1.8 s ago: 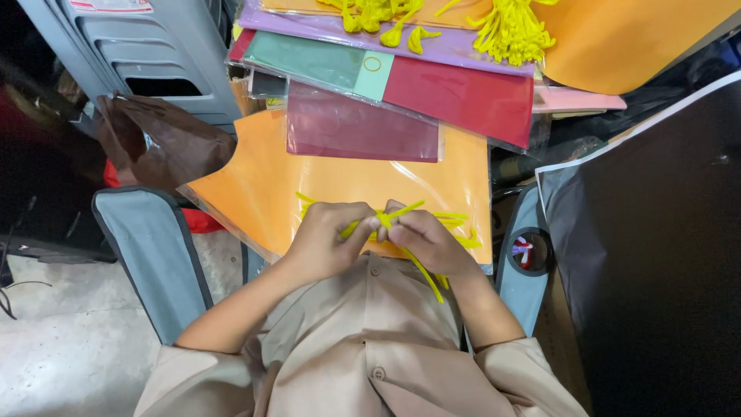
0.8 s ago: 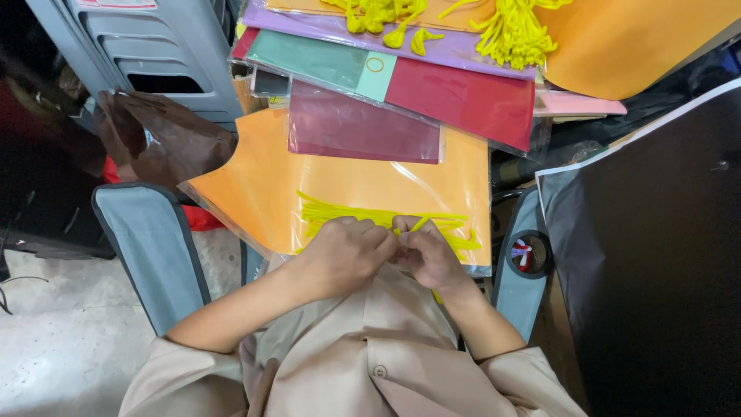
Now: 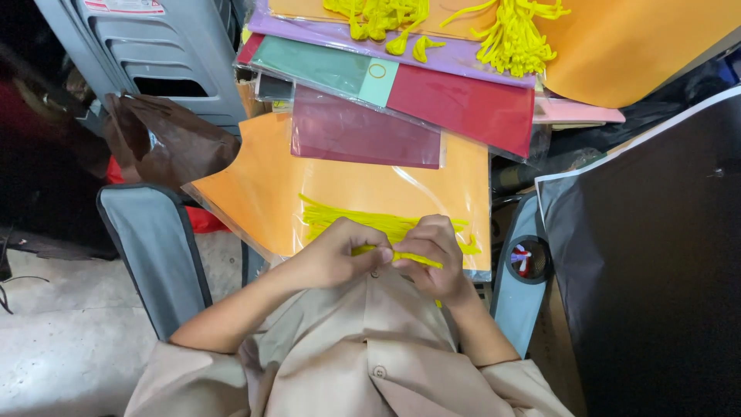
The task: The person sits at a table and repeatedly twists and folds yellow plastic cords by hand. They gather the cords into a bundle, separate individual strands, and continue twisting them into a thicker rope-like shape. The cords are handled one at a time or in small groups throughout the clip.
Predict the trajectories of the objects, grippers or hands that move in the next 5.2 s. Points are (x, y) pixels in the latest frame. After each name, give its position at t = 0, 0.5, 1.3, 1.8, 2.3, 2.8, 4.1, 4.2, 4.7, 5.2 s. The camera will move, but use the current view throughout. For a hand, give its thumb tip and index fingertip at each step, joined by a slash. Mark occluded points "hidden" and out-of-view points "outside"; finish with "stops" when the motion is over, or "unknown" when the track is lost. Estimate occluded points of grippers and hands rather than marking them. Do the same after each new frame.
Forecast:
yellow pipe-cleaner petal: (391, 254) (399, 228) (398, 274) (397, 251) (365, 231) (380, 229) (370, 232) (366, 234) (366, 247) (376, 233)
left hand: (388, 256)/(393, 266) (376, 235)/(379, 238) (396, 271)/(395, 283) (399, 255)/(403, 247) (360, 220)/(372, 209) (383, 237)/(380, 232) (385, 245)/(388, 217) (385, 240)/(393, 221) (371, 234)/(394, 234) (383, 239)/(405, 227)
right hand: (393, 263)/(392, 245) (393, 242)/(397, 250) (400, 280)/(411, 283) (419, 245)/(416, 262) (382, 257)/(384, 255) (383, 242)/(394, 251) (375, 257)/(379, 271) (372, 256)/(375, 274) (367, 261)/(377, 280) (367, 254)/(372, 272)

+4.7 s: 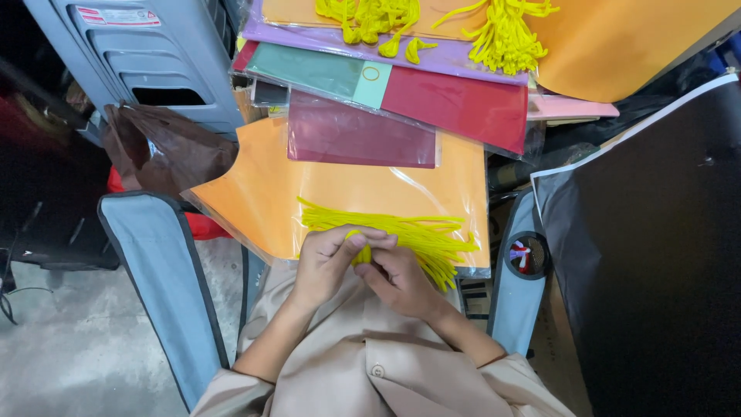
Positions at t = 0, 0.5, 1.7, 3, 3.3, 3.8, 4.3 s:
yellow pipe-cleaner petal: (360, 247) (369, 233) (365, 245) (368, 242) (370, 242) (368, 235) (372, 236)
left hand: (364, 234)/(387, 233) (376, 238)/(397, 226) (357, 248)/(360, 265) (359, 247)/(369, 259) (363, 250)/(374, 260) (361, 240)/(366, 256) (355, 243)/(365, 263)
right hand: (362, 261)/(372, 279) (361, 254)/(367, 272) (377, 251)/(379, 237) (382, 239)/(379, 238) (384, 236)/(385, 240) (384, 228)/(382, 235) (395, 216)/(391, 230)

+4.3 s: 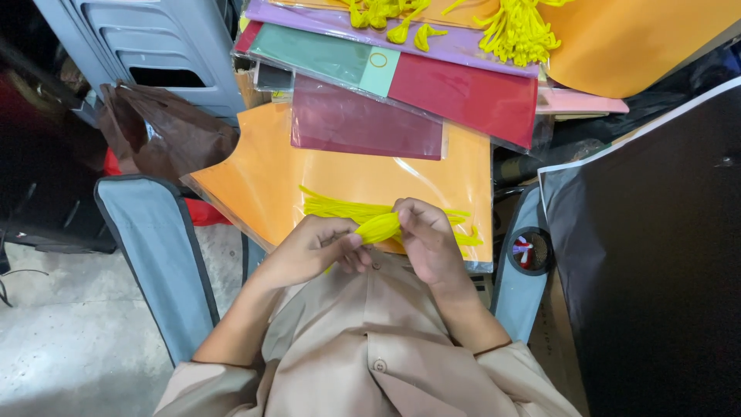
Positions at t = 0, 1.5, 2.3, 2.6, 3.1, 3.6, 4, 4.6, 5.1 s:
yellow pipe-cleaner petal: (379, 228) (399, 234) (391, 237) (391, 231) (391, 237) (388, 225) (393, 224) (394, 216) (398, 221)
left hand: (362, 235)/(372, 255) (377, 256)/(368, 266) (377, 254)/(384, 269) (374, 245)/(387, 257) (380, 250)/(385, 269) (373, 244)/(385, 251) (383, 241)/(390, 254) (391, 230)/(394, 245) (393, 235)/(395, 254)
right hand: (402, 208)/(397, 222) (429, 206)/(421, 223) (404, 210)/(395, 226) (407, 206)/(396, 220) (402, 210)/(393, 230) (404, 211)/(396, 189) (394, 205)/(387, 194) (376, 212)/(375, 187) (382, 210)/(376, 185)

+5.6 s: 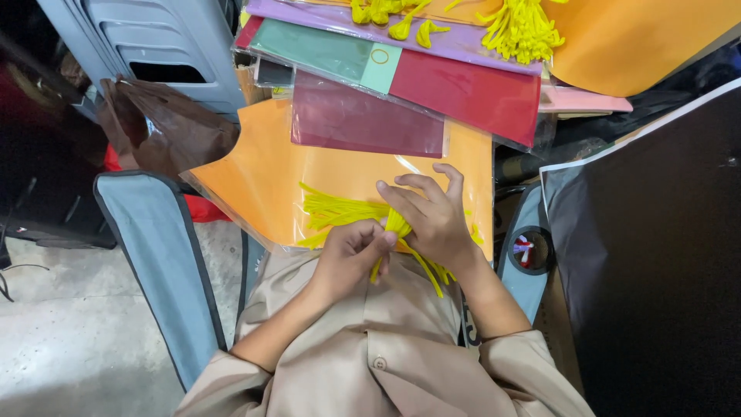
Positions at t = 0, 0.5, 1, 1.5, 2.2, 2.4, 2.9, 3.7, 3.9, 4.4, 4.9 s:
yellow pipe-cleaner petal: (397, 221) (393, 217) (383, 221) (383, 222) (380, 228) (381, 224) (385, 230) (393, 233) (390, 233) (378, 217) (377, 215)
left hand: (393, 233)/(391, 254) (388, 227)/(388, 246) (391, 226)/(385, 253) (380, 233)/(387, 255) (379, 238)/(380, 263) (377, 240)/(378, 265) (382, 241)/(393, 261) (387, 253)/(390, 270) (388, 251)/(390, 264) (384, 236)/(391, 237) (370, 229)/(371, 231)
right hand: (380, 218)/(377, 188) (383, 213)/(379, 184) (380, 215)/(375, 205) (377, 216)/(373, 188) (384, 221)/(370, 210) (384, 212)/(367, 200) (384, 222)/(372, 205) (368, 217)/(364, 199) (371, 217)/(364, 200) (402, 207)/(389, 192) (381, 226)/(384, 228)

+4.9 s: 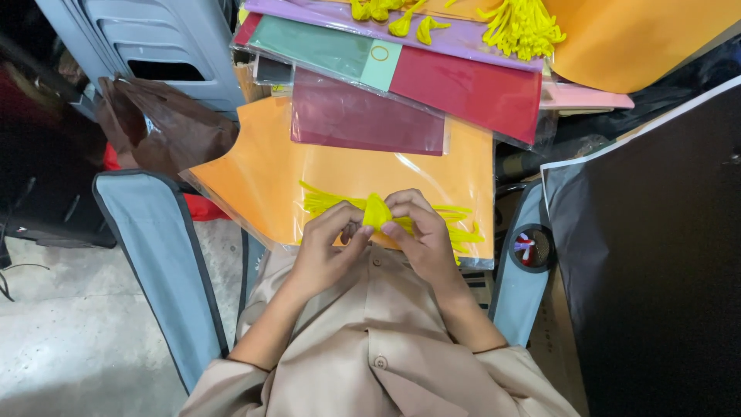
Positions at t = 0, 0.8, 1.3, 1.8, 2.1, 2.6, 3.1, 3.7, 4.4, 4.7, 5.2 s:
yellow pipe-cleaner petal: (376, 213) (372, 247) (366, 249) (362, 248) (364, 247) (369, 249) (373, 243) (380, 218) (382, 229) (375, 219) (367, 231)
left hand: (369, 227)/(371, 229) (374, 248)/(376, 250) (355, 225)/(356, 253) (358, 219)/(356, 248) (353, 220)/(360, 243) (356, 238)/(364, 244) (358, 229)/(366, 242) (365, 228)/(373, 225) (382, 237)/(378, 247) (371, 227)/(376, 232) (358, 212)/(389, 195)
right hand: (381, 224)/(384, 226) (388, 242)/(383, 235) (376, 243)/(377, 250) (374, 256)/(368, 244) (376, 252)/(362, 237) (380, 240)/(371, 243) (382, 230)/(378, 233) (382, 231)/(383, 232) (385, 237)/(390, 242) (378, 241)/(383, 233) (376, 239)/(375, 253)

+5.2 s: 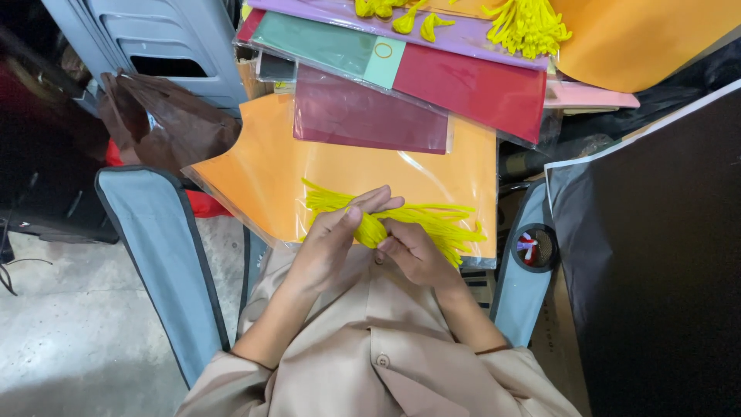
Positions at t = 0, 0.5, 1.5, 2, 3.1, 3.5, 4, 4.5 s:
yellow pipe-cleaner petal: (369, 229) (362, 223) (365, 222) (371, 214) (433, 37) (432, 21) stops
left hand: (361, 210)/(392, 193) (342, 202)/(377, 192) (352, 212)/(389, 203) (380, 234)/(392, 216) (320, 199)/(326, 197) (326, 199)/(334, 200) (355, 230)/(361, 202) (359, 235)/(363, 203)
right hand: (378, 238)/(377, 252) (379, 230)/(374, 246) (387, 231)/(380, 236) (395, 217)/(388, 219) (441, 58)/(436, 66) (456, 20)/outside (446, 181)/(435, 179) (437, 202)/(434, 208)

